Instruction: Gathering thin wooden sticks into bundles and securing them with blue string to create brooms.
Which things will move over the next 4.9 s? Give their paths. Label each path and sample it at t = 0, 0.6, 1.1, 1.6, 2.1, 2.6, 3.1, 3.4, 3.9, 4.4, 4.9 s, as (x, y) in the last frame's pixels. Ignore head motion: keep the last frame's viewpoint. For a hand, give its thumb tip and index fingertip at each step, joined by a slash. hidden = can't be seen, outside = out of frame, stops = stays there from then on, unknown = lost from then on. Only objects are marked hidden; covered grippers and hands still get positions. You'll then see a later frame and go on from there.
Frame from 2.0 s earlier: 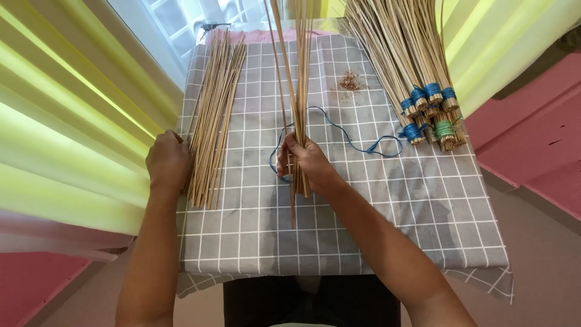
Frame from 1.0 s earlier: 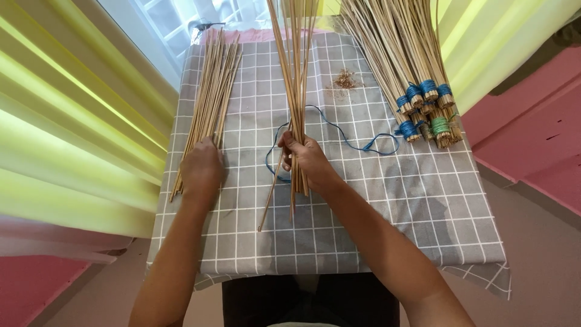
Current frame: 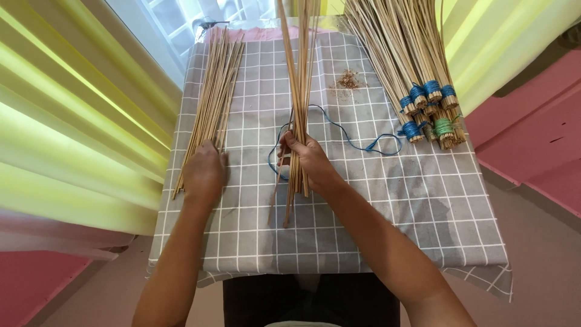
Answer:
thin wooden stick: hidden hidden hidden (260, 121) (289, 128) hidden hidden hidden hidden hidden hidden
thin wooden stick: hidden hidden hidden hidden hidden hidden hidden hidden (268, 123) (288, 126) hidden
left hand: (227, 157)/(214, 157) (282, 153)/(279, 155) (210, 150)/(203, 153) (257, 146)/(257, 143) (220, 151)/(207, 149) (226, 134)/(219, 139) (218, 149)/(211, 148) (214, 154)/(210, 158) (261, 155)/(259, 153) (230, 161)/(219, 160) (227, 154)/(222, 156)

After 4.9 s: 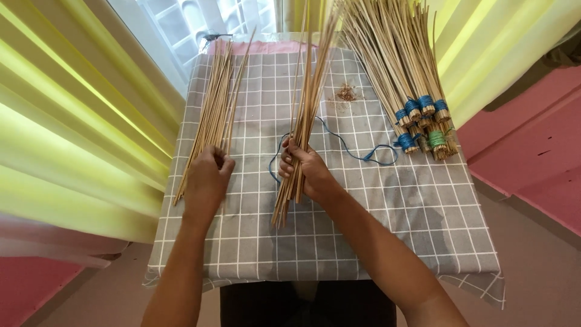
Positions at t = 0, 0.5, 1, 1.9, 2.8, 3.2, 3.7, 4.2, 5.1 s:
bunch of thin wooden sticks: (306, 114) (299, 113) (300, 111) (294, 113) (297, 118) (297, 113) (296, 115) (294, 115) (312, 112)
left hand: (229, 160)/(223, 161) (250, 163)/(246, 164) (218, 141)/(191, 139) (222, 148)/(207, 140) (216, 143)/(212, 145) (281, 164)/(278, 161) (225, 165)/(213, 167) (238, 161)/(233, 162) (203, 152)/(195, 155)
right hand: (291, 139)/(282, 144) (287, 140)/(280, 148) (288, 139)/(281, 147) (283, 140)/(280, 150) (287, 141)/(280, 149) (286, 140)/(276, 145) (285, 141)/(280, 149) (282, 142)/(277, 149) (297, 134)/(291, 130)

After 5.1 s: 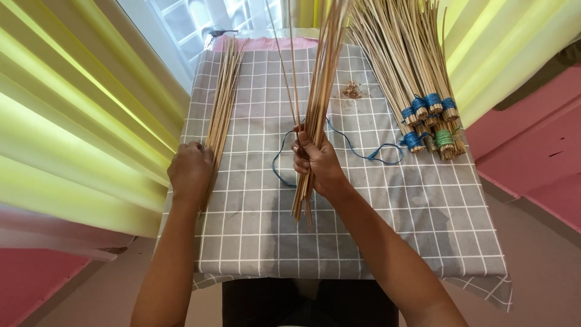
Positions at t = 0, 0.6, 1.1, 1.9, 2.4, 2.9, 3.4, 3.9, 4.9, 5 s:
bunch of thin wooden sticks: (317, 111) (312, 112) (306, 115) (306, 114) (302, 115) (298, 115) (302, 116) (314, 112) (327, 110) (324, 111)
thin wooden stick: hidden (203, 122) (290, 136) hidden hidden hidden hidden hidden hidden hidden
thin wooden stick: hidden hidden hidden (217, 116) (277, 126) (286, 125) (289, 126) hidden hidden hidden
left hand: (208, 149)/(200, 152) (199, 145)/(196, 145) (289, 169)/(287, 169) (217, 149)/(212, 149) (285, 168)/(279, 168) (217, 161)/(204, 157) (210, 161)/(202, 163) (209, 142)/(207, 142) (242, 128)/(239, 133) (234, 141)/(221, 140)
right hand: (301, 132)/(295, 128) (303, 132)/(290, 131) (294, 136)/(283, 140) (296, 136)/(288, 142) (289, 137)/(281, 145) (287, 143)/(281, 150) (289, 141)/(283, 148) (300, 133)/(292, 139) (310, 127)/(305, 131) (308, 128)/(303, 133)

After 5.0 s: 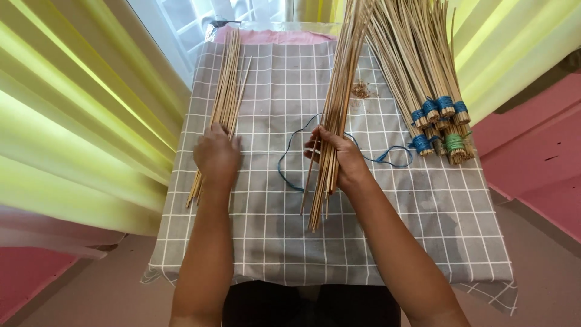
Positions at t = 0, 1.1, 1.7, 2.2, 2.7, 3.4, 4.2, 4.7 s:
bunch of thin wooden sticks: (336, 109) (324, 113) stops
thin wooden stick: hidden hidden (259, 112) (306, 131) (307, 129) hidden hidden hidden
left hand: (238, 137)/(225, 136) (294, 128)/(292, 128) (265, 138)/(259, 139) (256, 147)/(248, 147) (224, 148)/(216, 149) (302, 159)/(299, 159) (223, 156)/(214, 157) (299, 167)/(297, 163)
right hand: (320, 126)/(313, 131) (308, 134)/(302, 140) (314, 131)/(300, 132) (304, 135)/(299, 141) (303, 136)/(297, 141) (304, 135)/(299, 140) (309, 134)/(299, 136) (303, 137)/(295, 139)

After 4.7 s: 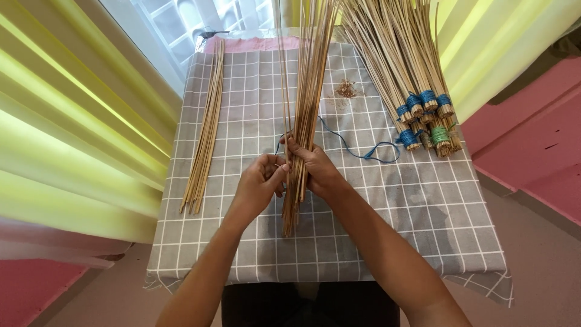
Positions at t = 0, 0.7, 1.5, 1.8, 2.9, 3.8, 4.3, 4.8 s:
bunch of thin wooden sticks: (307, 113) (302, 117) (305, 116) (306, 115) (321, 112) (318, 112) stops
left hand: (286, 166)/(284, 163) (290, 134)/(294, 129) (200, 157)/(194, 157) (199, 156)/(192, 157) (295, 141)/(295, 140) (295, 148)/(292, 151) (202, 138)/(191, 138) (203, 140)/(197, 146)
right hand: (287, 137)/(281, 140) (284, 143)/(282, 147) (292, 137)/(285, 140) (293, 136)/(285, 140) (303, 125)/(295, 125) (299, 126)/(297, 129) stops

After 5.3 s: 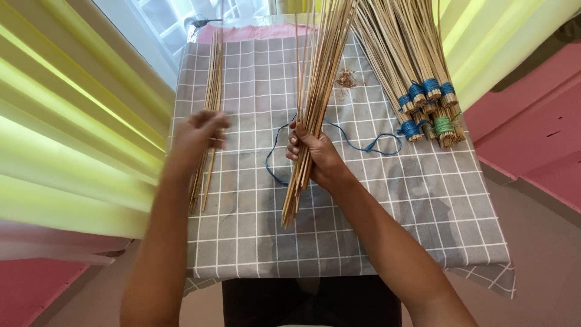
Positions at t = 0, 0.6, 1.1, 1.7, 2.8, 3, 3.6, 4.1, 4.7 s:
bunch of thin wooden sticks: (315, 107) (304, 107) (307, 104) (300, 107) (303, 107) (304, 106) (304, 105) (306, 106) (300, 108)
thin wooden stick: hidden hidden hidden hidden (210, 114) (223, 107) hidden hidden hidden
thin wooden stick: hidden hidden hidden hidden hidden (209, 102) (209, 102) (223, 119) (285, 132)
left hand: (225, 116)/(224, 118) (263, 138)/(257, 135) (216, 153)/(210, 156) (281, 150)/(280, 148) (209, 154)/(206, 155) (221, 150)/(219, 152) (262, 155)/(257, 160) (223, 151)/(218, 158) (215, 150)/(208, 151)
right hand: (297, 124)/(290, 126) (290, 129)/(283, 133) (294, 128)/(284, 132) (287, 130)/(279, 136) (286, 133)/(280, 138) (286, 133)/(280, 137) (284, 132)/(280, 136) (289, 133)/(280, 131) (283, 136)/(279, 140)

